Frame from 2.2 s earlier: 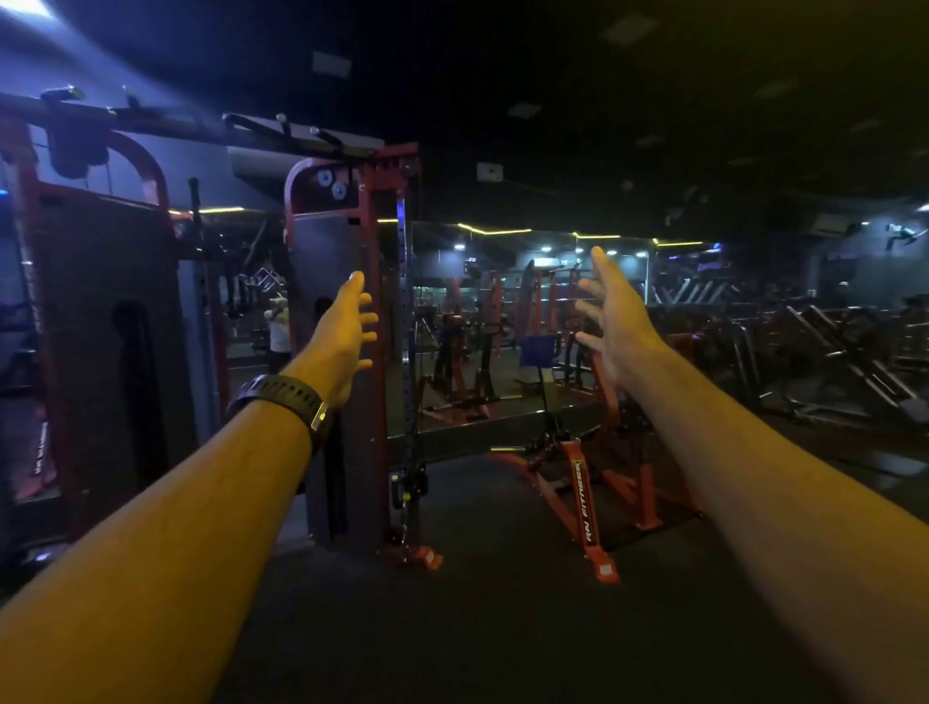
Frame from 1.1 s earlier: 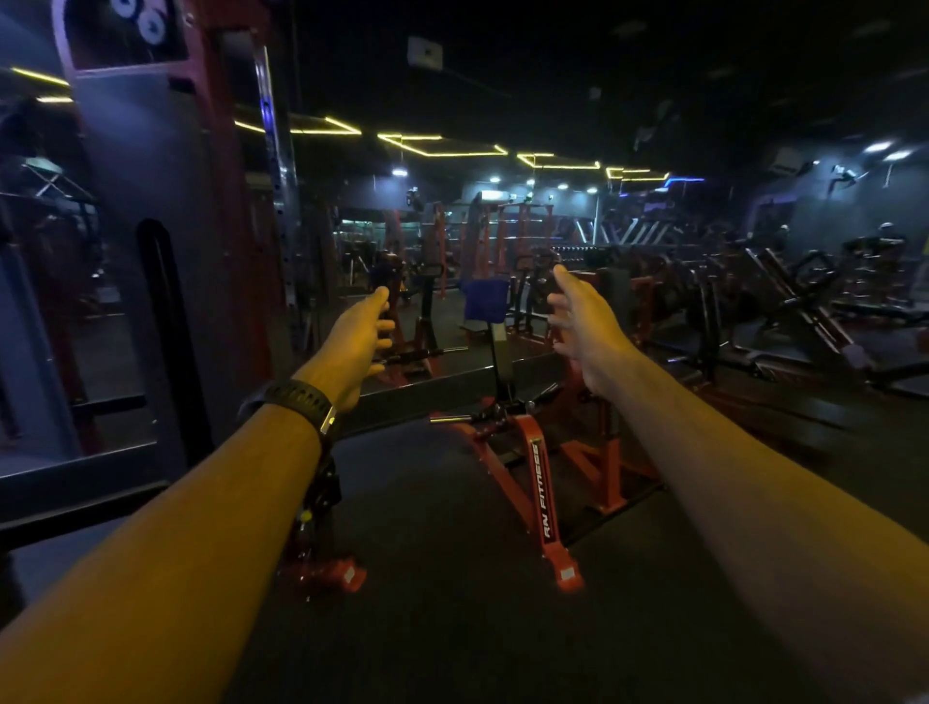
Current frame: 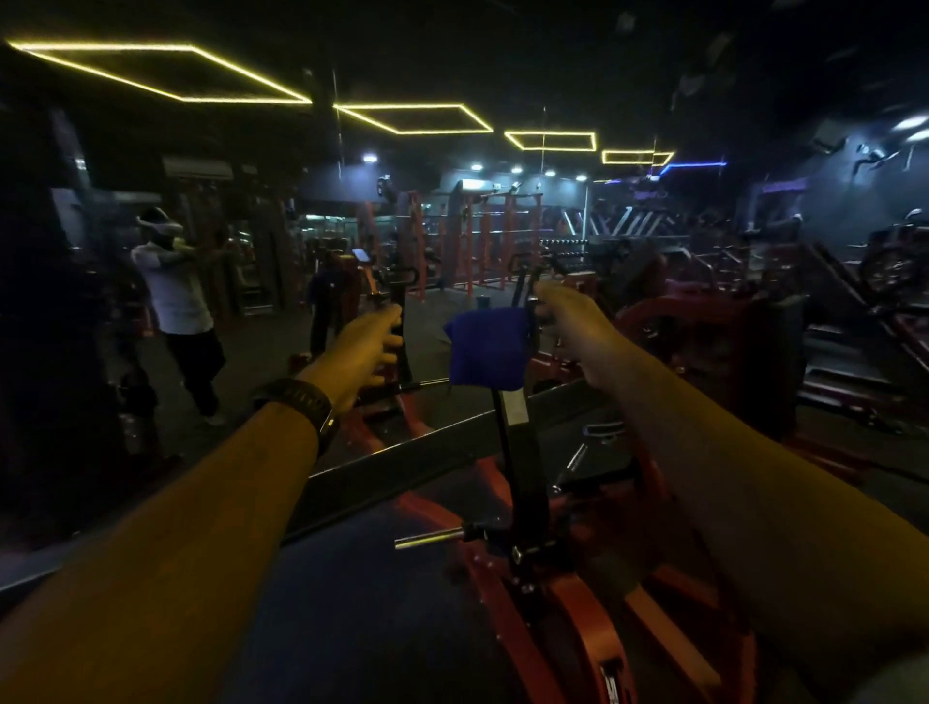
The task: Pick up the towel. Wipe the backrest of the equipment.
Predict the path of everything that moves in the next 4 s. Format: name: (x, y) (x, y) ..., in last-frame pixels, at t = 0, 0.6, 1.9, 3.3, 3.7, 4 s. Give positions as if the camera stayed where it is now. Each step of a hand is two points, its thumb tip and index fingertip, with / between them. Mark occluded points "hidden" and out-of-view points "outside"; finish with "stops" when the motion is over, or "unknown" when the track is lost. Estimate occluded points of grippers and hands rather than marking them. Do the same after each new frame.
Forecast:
dark blue towel: (488, 348) (488, 348) (484, 320) (554, 348) (636, 404) (716, 437)
left hand: (395, 303)/(402, 318) (459, 275)/(460, 280) (491, 288)/(491, 286) (573, 300)/(575, 302) (657, 328)/(665, 321) (770, 340)/(772, 357)
right hand: (539, 287)/(528, 299) (507, 272)/(506, 281) (504, 279)/(501, 272) (590, 304)/(595, 304) (707, 328)/(698, 336) (726, 374)/(727, 384)

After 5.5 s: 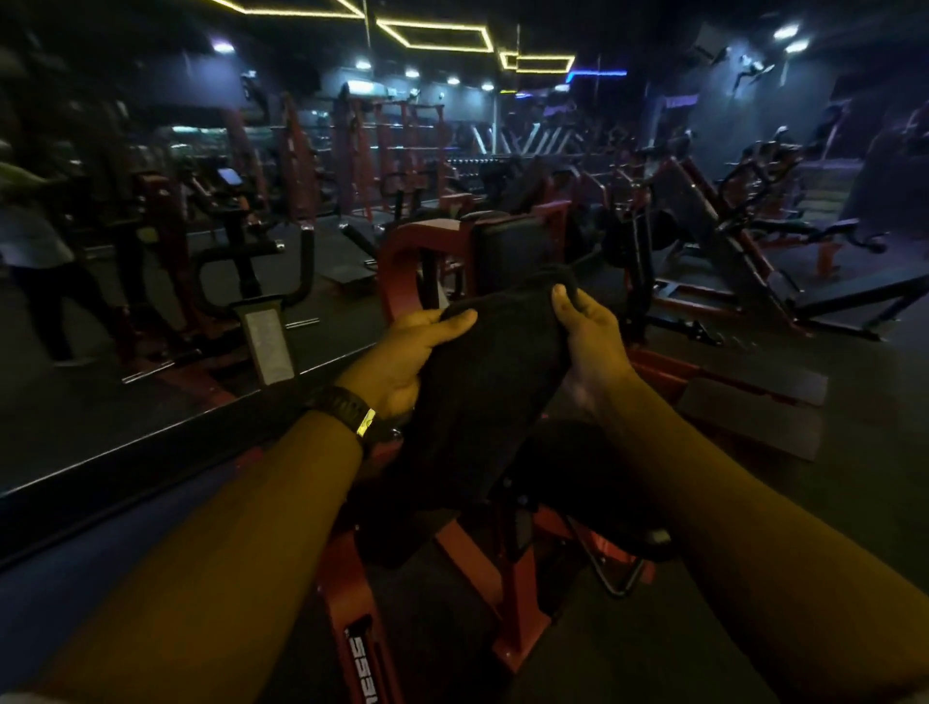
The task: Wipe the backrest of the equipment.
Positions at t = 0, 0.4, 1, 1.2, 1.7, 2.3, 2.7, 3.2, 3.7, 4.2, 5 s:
dark blue towel: (472, 399) (529, 398) (521, 401) (524, 398) (514, 370) (507, 354) (530, 356) (566, 351) (589, 365) (579, 347) (548, 253)
left hand: (478, 323)/(488, 320) (488, 286)/(482, 281) (482, 309)/(456, 305) (489, 340)/(469, 306) (472, 346)/(472, 327) (478, 286)/(468, 281) (483, 298)/(472, 295) (533, 347)/(516, 307) (557, 363)/(556, 316) (552, 349)/(549, 326) (494, 278)/(485, 217)
right hand: (556, 290)/(533, 290) (549, 359)/(527, 359) (552, 293)/(527, 314) (541, 319)/(523, 314) (530, 335)/(528, 284) (527, 356)/(517, 327) (560, 319)/(550, 309) (596, 327)/(608, 296) (612, 385)/(602, 321) (593, 340)/(606, 324) (530, 272)/(551, 230)

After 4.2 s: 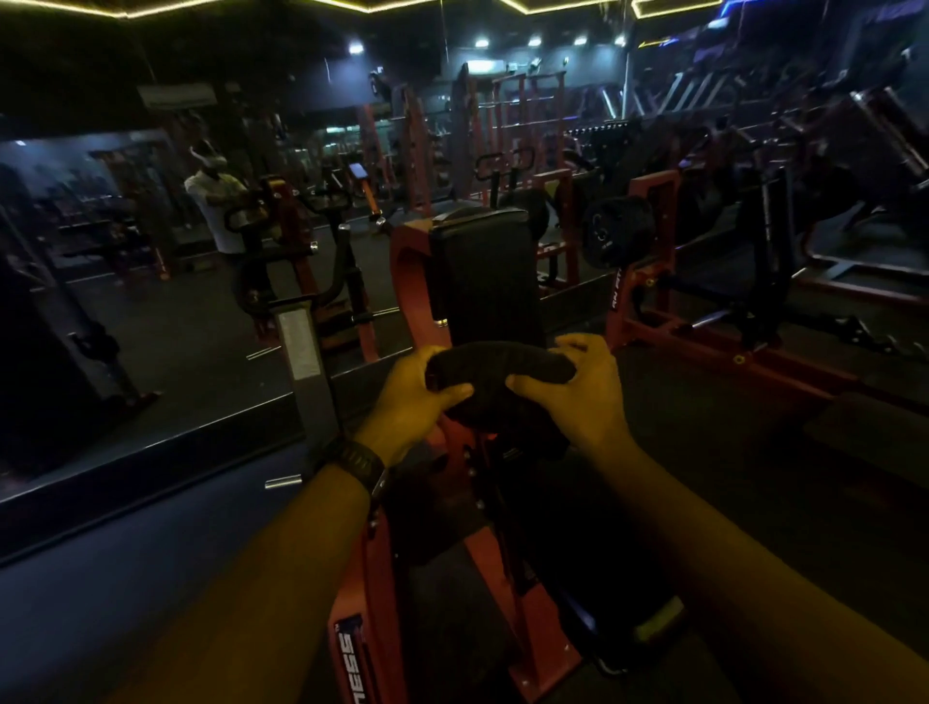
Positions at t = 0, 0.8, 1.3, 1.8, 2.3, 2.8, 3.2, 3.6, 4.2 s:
dark blue towel: (498, 386) (515, 256) (488, 248) (478, 254) (470, 253) (514, 225) (526, 246) (513, 267) (486, 259)
left hand: (466, 385)/(461, 357) (453, 287)/(443, 216) (459, 306)/(440, 218) (461, 304)/(437, 219) (467, 307)/(448, 221) (464, 319)/(449, 221) (463, 319)/(450, 220) (467, 315)/(445, 220) (468, 307)/(447, 220)
right hand: (509, 380)/(539, 357) (494, 280)/(518, 228) (457, 277)/(470, 234) (467, 277)/(475, 229) (448, 270)/(463, 227) (498, 240)/(519, 205) (505, 251)/(535, 220) (484, 277)/(513, 242) (467, 271)/(486, 226)

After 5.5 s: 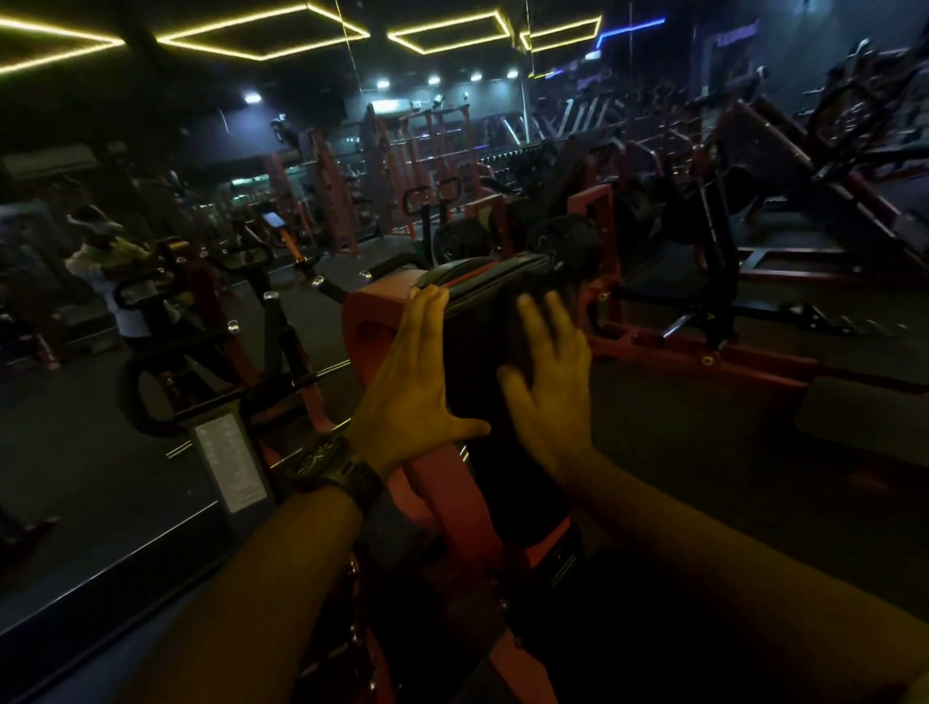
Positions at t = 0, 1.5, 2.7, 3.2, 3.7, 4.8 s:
dark blue towel: (525, 345) (548, 373) (559, 385) (549, 302) (539, 355) (554, 437)
right hand: (501, 365)/(520, 297) (497, 396)/(526, 335) (523, 387)/(554, 333) (530, 322)/(545, 259) (524, 378)/(536, 314) (531, 436)/(573, 402)

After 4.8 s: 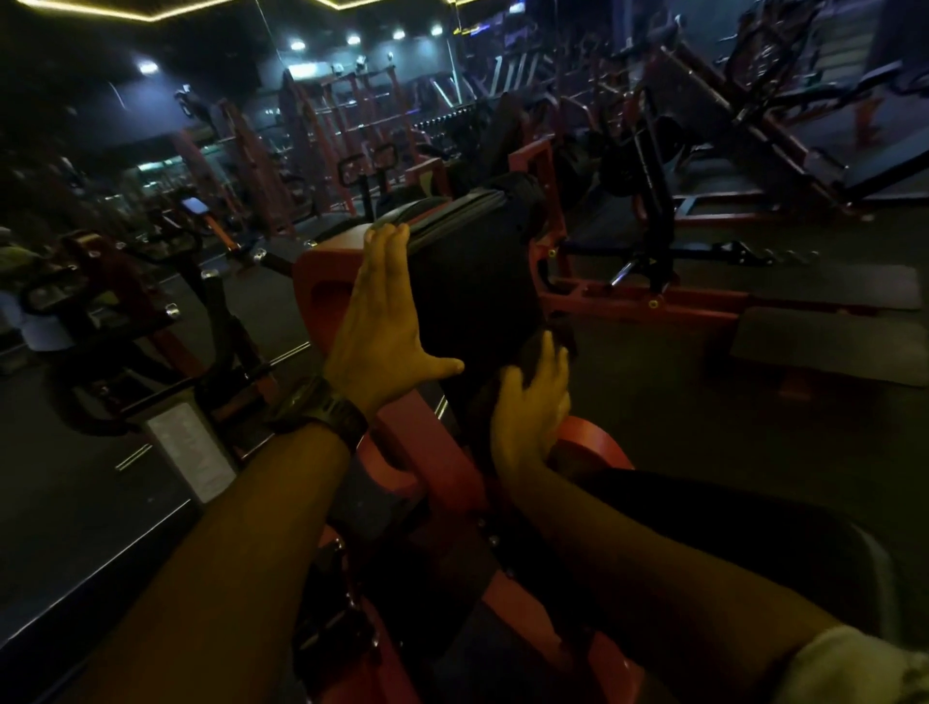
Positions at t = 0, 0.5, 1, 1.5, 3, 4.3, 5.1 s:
dark blue towel: (525, 370) (510, 392) (495, 356) (519, 283) (521, 321) (529, 371) (508, 404)
right hand: (503, 371)/(540, 335) (501, 390)/(534, 346) (472, 360)/(489, 303) (486, 287)/(506, 232) (502, 313)/(531, 270) (508, 362)/(538, 329) (487, 402)/(509, 355)

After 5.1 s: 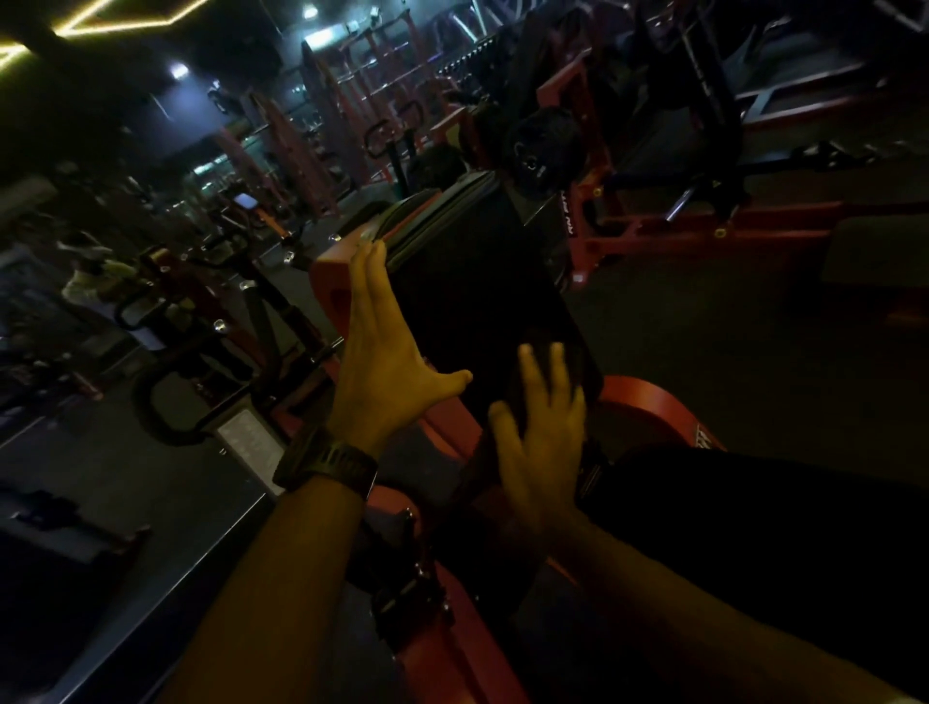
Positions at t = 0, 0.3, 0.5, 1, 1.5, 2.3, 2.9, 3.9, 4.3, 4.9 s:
dark blue towel: (525, 404) (536, 413) (557, 390) (545, 349) (529, 258) (522, 243) (542, 297) (581, 350) (582, 389) (518, 376)
right hand: (502, 404)/(523, 351) (502, 411)/(529, 357) (543, 381)/(573, 341) (510, 360)/(513, 305) (499, 260)/(521, 208) (496, 258)/(493, 183) (515, 312)/(522, 242) (561, 359)/(584, 312) (542, 403)/(569, 354) (483, 392)/(495, 330)

